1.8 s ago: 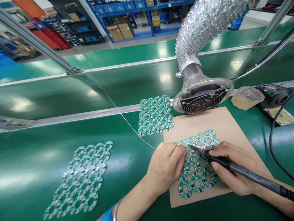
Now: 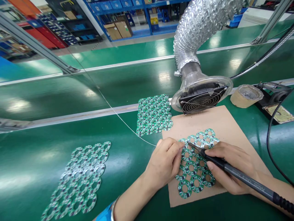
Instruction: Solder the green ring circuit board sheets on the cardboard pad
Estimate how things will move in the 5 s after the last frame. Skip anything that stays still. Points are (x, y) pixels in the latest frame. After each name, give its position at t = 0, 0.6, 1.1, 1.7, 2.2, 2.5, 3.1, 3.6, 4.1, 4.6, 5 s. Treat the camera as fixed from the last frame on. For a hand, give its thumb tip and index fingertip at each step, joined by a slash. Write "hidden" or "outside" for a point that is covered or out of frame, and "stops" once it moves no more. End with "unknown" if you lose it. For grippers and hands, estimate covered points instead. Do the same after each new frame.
black soldering iron: (230, 169) (227, 168) (228, 169) (219, 162) (218, 164) (218, 168) (218, 168) (219, 175) stops
long silver solder wire: (116, 113) (114, 113) (114, 113) (87, 122) (96, 117) (100, 116) (101, 117) (103, 117) (104, 116) (106, 116) (107, 115)
left hand: (179, 150)/(186, 145) (180, 148)/(185, 143) (180, 148)/(185, 144) (164, 150)/(168, 148) (168, 150)/(174, 147) (168, 150)/(174, 147) (169, 151)/(176, 147) (170, 153)/(177, 149) (172, 152)/(178, 149) (172, 154)/(177, 152) (173, 154)/(178, 152)
right hand: (212, 163)/(206, 154) (210, 160)/(205, 151) (211, 160)/(205, 152) (204, 159)/(198, 151) (203, 160)/(196, 150) (203, 162)/(195, 152) (203, 163)/(196, 153) (203, 167)/(195, 157) (204, 167)/(196, 158) (205, 168)/(196, 160) (205, 169)/(196, 160)

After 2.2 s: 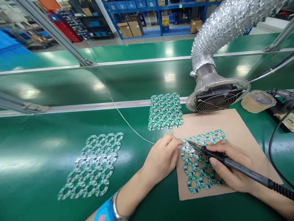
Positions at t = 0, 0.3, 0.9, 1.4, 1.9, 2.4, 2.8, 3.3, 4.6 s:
black soldering iron: (230, 163) (230, 166) (230, 167) (232, 172) (232, 172) (234, 173) (233, 173) (235, 175) (237, 170)
long silver solder wire: (117, 108) (120, 108) (120, 108) (122, 108) (123, 108) (124, 108) (125, 107) (125, 108) (116, 112)
left hand: (178, 147)/(184, 144) (178, 147)/(184, 144) (178, 147)/(186, 145) (180, 149)/(186, 146) (181, 149)/(187, 147) (181, 151)/(186, 149) (182, 150)/(187, 150) (179, 154)/(186, 151) (177, 154)/(179, 155)
right hand: (214, 158)/(208, 148) (213, 160)/(207, 149) (214, 161)/(208, 150) (214, 165)/(208, 154) (215, 165)/(209, 154) (216, 166)/(209, 157) (217, 166)/(210, 157) (218, 168)/(210, 158) (220, 167)/(215, 157)

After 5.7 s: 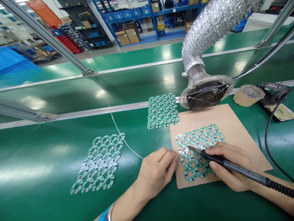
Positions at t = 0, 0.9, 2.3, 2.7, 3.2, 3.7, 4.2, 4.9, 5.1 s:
black soldering iron: (228, 165) (232, 171) (231, 175) (232, 176) (232, 176) (231, 177) (244, 182) (237, 190) (236, 190)
long silver solder wire: (112, 115) (114, 112) (118, 112) stops
left hand: (175, 158)/(176, 157) (176, 158)/(178, 159) (178, 158)/(179, 162) (179, 162)/(181, 162) (182, 165)/(184, 161) (182, 164)/(185, 160) (179, 169)/(180, 168) (180, 169)/(181, 170) (182, 168)/(182, 169)
right hand: (214, 162)/(207, 154) (217, 167)/(208, 157) (217, 170)/(208, 161) (217, 172)/(208, 163) (217, 172)/(209, 164) (216, 172)/(208, 163) (228, 177)/(219, 166) (222, 182)/(213, 173) (222, 183)/(212, 175)

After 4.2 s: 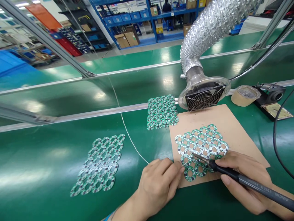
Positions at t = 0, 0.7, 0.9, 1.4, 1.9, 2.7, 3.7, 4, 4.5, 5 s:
black soldering iron: (241, 179) (235, 187) (234, 187) (238, 190) (237, 192) (238, 191) (239, 191) (239, 191) (242, 191) (228, 195)
long silver solder wire: (121, 113) (119, 114) (120, 114) (122, 114) (125, 114) (127, 114) (127, 115) (128, 115) (137, 116) (131, 116)
left hand: (179, 168)/(180, 168) (180, 169)/(181, 170) (181, 168)/(182, 169) (182, 169)/(184, 169) (185, 168)/(186, 166) (185, 170)/(183, 177) (186, 173)/(186, 176) (185, 174)/(188, 176) (176, 174)/(178, 177) (170, 173)/(173, 178)
right hand: (226, 175)/(217, 164) (220, 180)/(211, 171) (220, 181)/(211, 173) (224, 183)/(213, 175) (222, 185)/(212, 177) (225, 187)/(214, 180) (226, 189)/(214, 179) (225, 189)/(214, 182) (228, 188)/(216, 180) (216, 189)/(205, 181)

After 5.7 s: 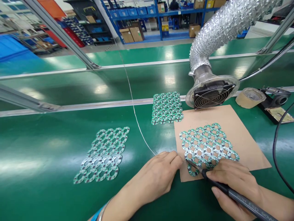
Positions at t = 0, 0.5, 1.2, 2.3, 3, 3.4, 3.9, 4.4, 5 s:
black soldering iron: (231, 193) (246, 192) (250, 212) (251, 210) (248, 211) (251, 213) (256, 214) (254, 215) (252, 217)
left hand: (174, 166)/(177, 171) (177, 168)/(180, 171) (185, 172)/(185, 173) (190, 175)/(191, 174) (192, 174)/(193, 173) (192, 177)/(195, 173) (191, 179)/(195, 176) (189, 183)/(187, 189) (191, 185)/(191, 189)
right hand: (219, 187)/(209, 178) (234, 186)/(222, 178) (237, 204)/(228, 195) (238, 204)/(229, 196) (235, 204)/(227, 197) (239, 206)/(229, 199) (242, 205)/(232, 199) (240, 209)/(229, 201) (239, 209)/(229, 203)

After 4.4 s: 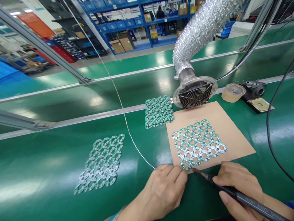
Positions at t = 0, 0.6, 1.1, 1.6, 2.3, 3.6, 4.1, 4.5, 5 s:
black soldering iron: (236, 195) (235, 197) (237, 197) (217, 200) (217, 200) (209, 162) (210, 159) (210, 159) (205, 154)
long silver solder wire: (124, 114) (125, 114) (129, 114) (131, 115) (130, 114) (116, 115) (115, 115) (114, 115) (110, 115)
left hand: (183, 178)/(182, 184) (186, 180)/(186, 184) (171, 172)/(171, 178) (172, 174)/(171, 179) (173, 172)/(172, 177) (165, 155)/(167, 158) (164, 154)/(167, 157) (165, 151)/(167, 152) (164, 147)/(167, 147)
right hand: (226, 192)/(216, 186) (226, 193)/(216, 189) (227, 196)/(216, 189) (215, 199)/(205, 193) (215, 198)/(206, 193) (201, 162)/(191, 156) (202, 159)/(193, 153) (201, 159)/(193, 151) (193, 152)/(187, 144)

